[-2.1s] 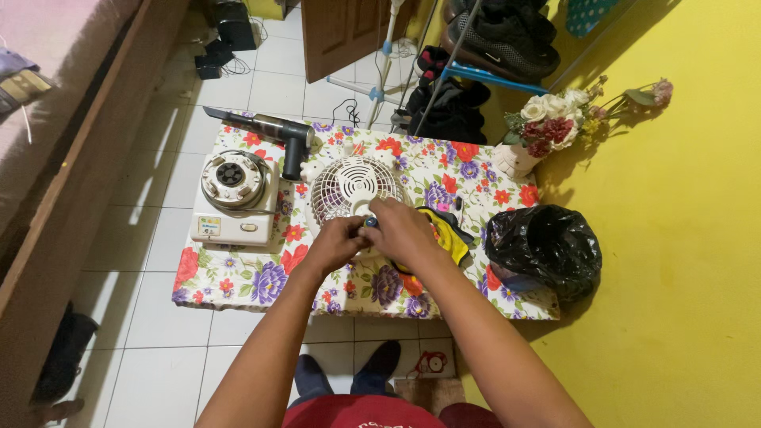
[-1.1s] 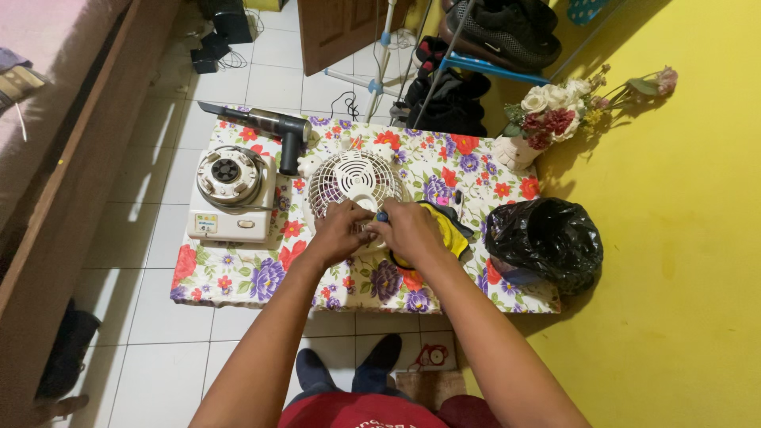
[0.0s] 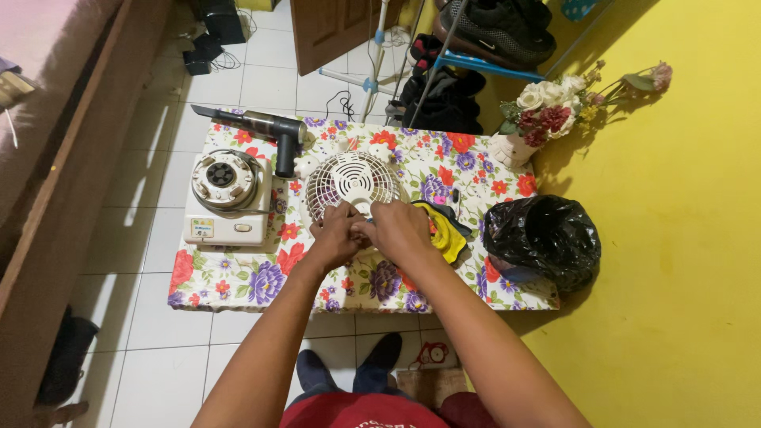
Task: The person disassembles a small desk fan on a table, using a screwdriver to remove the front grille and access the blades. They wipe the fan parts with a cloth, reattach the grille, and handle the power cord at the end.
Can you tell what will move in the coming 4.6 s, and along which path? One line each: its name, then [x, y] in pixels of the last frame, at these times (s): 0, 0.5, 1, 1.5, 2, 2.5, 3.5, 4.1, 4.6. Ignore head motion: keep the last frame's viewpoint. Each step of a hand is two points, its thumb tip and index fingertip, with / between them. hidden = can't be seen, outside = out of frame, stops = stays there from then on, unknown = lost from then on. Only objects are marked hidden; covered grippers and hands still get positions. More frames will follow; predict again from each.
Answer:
right hand: [358, 228]/[380, 223] [365, 228]/[382, 225] [364, 232]/[386, 229] [360, 236]/[385, 232] [357, 237]/[379, 232] [360, 240]/[379, 231] [355, 232]/[371, 234] [363, 244]/[368, 219] [358, 230]/[371, 225]

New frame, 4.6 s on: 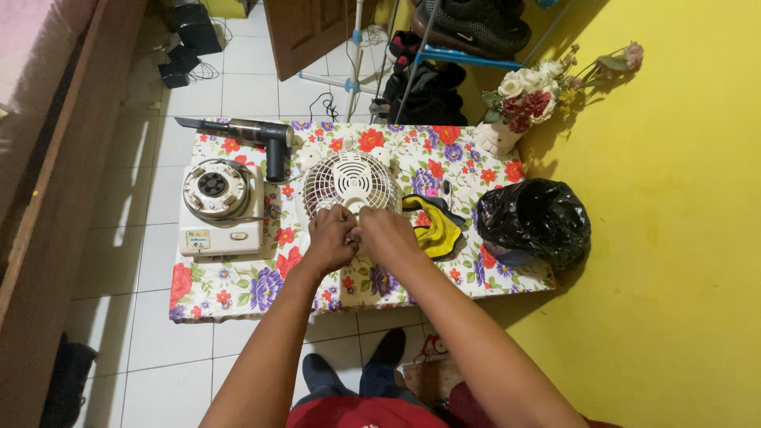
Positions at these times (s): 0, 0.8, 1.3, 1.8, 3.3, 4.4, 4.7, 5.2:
yellow-green screwdriver: hidden [405, 228] [359, 239] [368, 245] [403, 223] [432, 226] [436, 223] [422, 218]
left hand: [354, 245]/[355, 236] [333, 237]/[344, 222] [292, 259]/[291, 255] [297, 265]/[294, 265] [349, 213]/[357, 210] [372, 224]/[378, 221] [380, 231]/[389, 228] [370, 249]/[366, 241]
right hand: [354, 229]/[366, 224] [441, 216]/[434, 219] [391, 236]/[378, 236] [400, 245]/[387, 246] [434, 223]/[422, 223] [438, 230]/[443, 221] [442, 223]/[446, 215] [433, 217]/[437, 206]

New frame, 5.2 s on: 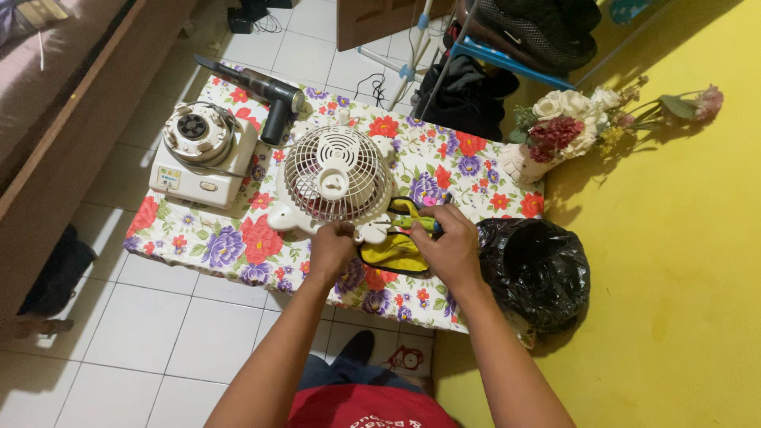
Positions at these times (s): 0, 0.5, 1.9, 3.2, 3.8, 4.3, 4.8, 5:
yellow-green screwdriver: [404, 222] [405, 222] [385, 218] hidden hidden hidden hidden hidden
left hand: [353, 239]/[353, 230] [352, 243]/[358, 233] [382, 238]/[385, 218] [386, 229]/[376, 215] [387, 227]/[375, 209] [382, 229]/[383, 216] stops
right hand: [416, 225]/[425, 214] [408, 223]/[415, 212] [377, 218]/[398, 217] [380, 209]/[402, 212] [378, 210]/[403, 217] [384, 215]/[401, 220] [385, 209]/[401, 211] [382, 212]/[397, 208]

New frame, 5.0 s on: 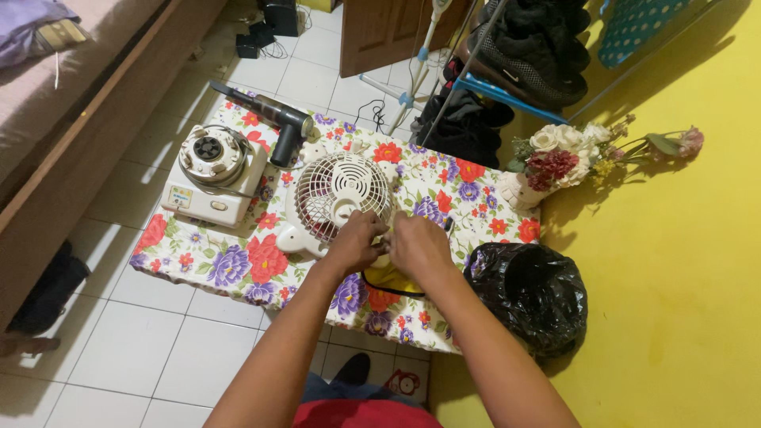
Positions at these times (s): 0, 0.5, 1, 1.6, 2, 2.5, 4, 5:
yellow-green screwdriver: hidden hidden hidden hidden hidden [399, 225] [407, 170] [417, 218]
left hand: [387, 249]/[384, 237] [388, 249]/[384, 239] [386, 247]/[382, 237] [387, 249]/[384, 238] [385, 249]/[385, 236] [374, 235]/[385, 224] [347, 229]/[293, 182] [330, 203]/[308, 171]
right hand: [386, 234]/[400, 231] [387, 235]/[402, 237] [382, 232]/[403, 236] [384, 223]/[405, 240] [390, 238]/[402, 238] [387, 227]/[406, 231] [411, 174]/[402, 175] [423, 228]/[417, 233]

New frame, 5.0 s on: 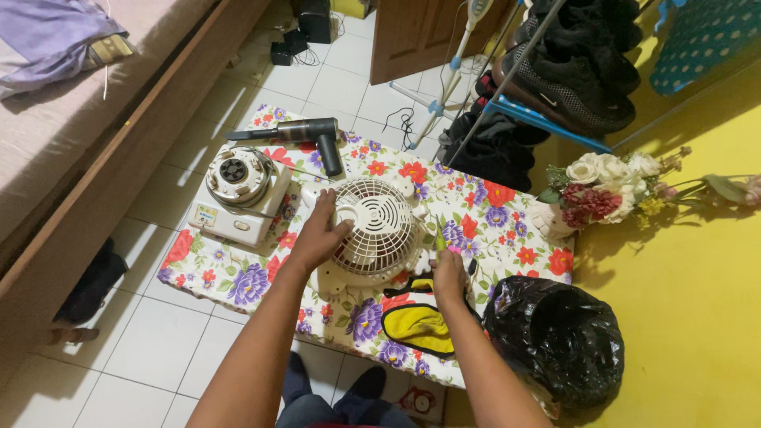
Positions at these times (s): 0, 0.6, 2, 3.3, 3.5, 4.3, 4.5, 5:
yellow-green screwdriver: [440, 238] [451, 251] [429, 285] [412, 274] [414, 272] [413, 277] [418, 281] [425, 283]
left hand: [352, 222]/[331, 187] [307, 236]/[309, 227] [316, 268]/[311, 262] [358, 257]/[360, 251] [357, 259]/[360, 252] [365, 267]/[366, 261] [372, 274]/[373, 268] [382, 279]/[385, 266]
right hand: [446, 249]/[439, 252] [439, 261]/[440, 260] [413, 303]/[415, 303] [421, 286]/[426, 273] [424, 284]/[430, 271] [422, 287]/[430, 272] [428, 289]/[433, 274] [436, 291]/[437, 275]

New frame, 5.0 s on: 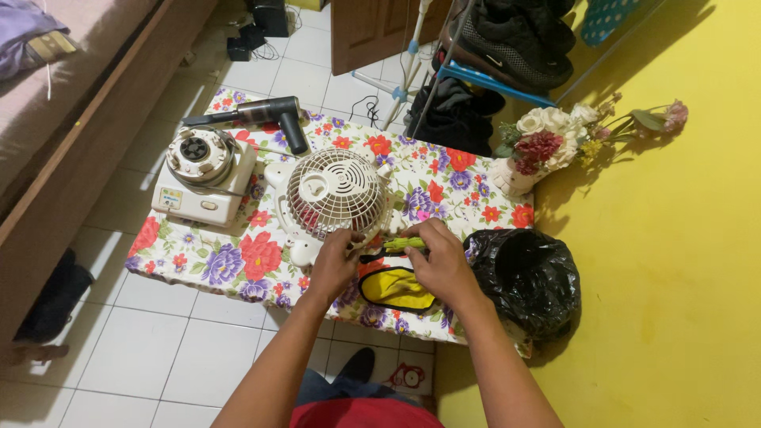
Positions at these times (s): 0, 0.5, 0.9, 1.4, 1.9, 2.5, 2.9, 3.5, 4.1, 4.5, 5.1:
yellow-green screwdriver: [397, 244] [389, 238] [386, 237] [380, 233] [380, 228] [381, 223] [375, 220] [381, 229] [385, 236] [397, 220] [396, 219]
left hand: [357, 252]/[359, 239] [334, 252]/[341, 237] [335, 253]/[342, 237] [337, 251]/[342, 238] [343, 235]/[345, 220] [374, 247]/[374, 229] [376, 241]/[374, 223] [376, 245]/[378, 224] [374, 247]/[379, 227] [346, 224]/[363, 207] [330, 222]/[311, 182]
right hand: [408, 251]/[408, 235] [399, 243]/[399, 228] [395, 242]/[395, 228] [385, 244]/[381, 226] [389, 245]/[381, 224] [373, 234]/[388, 212] [386, 226]/[377, 207] [380, 233]/[374, 220] [374, 243]/[390, 233] [389, 253]/[396, 241] [385, 248]/[397, 236]

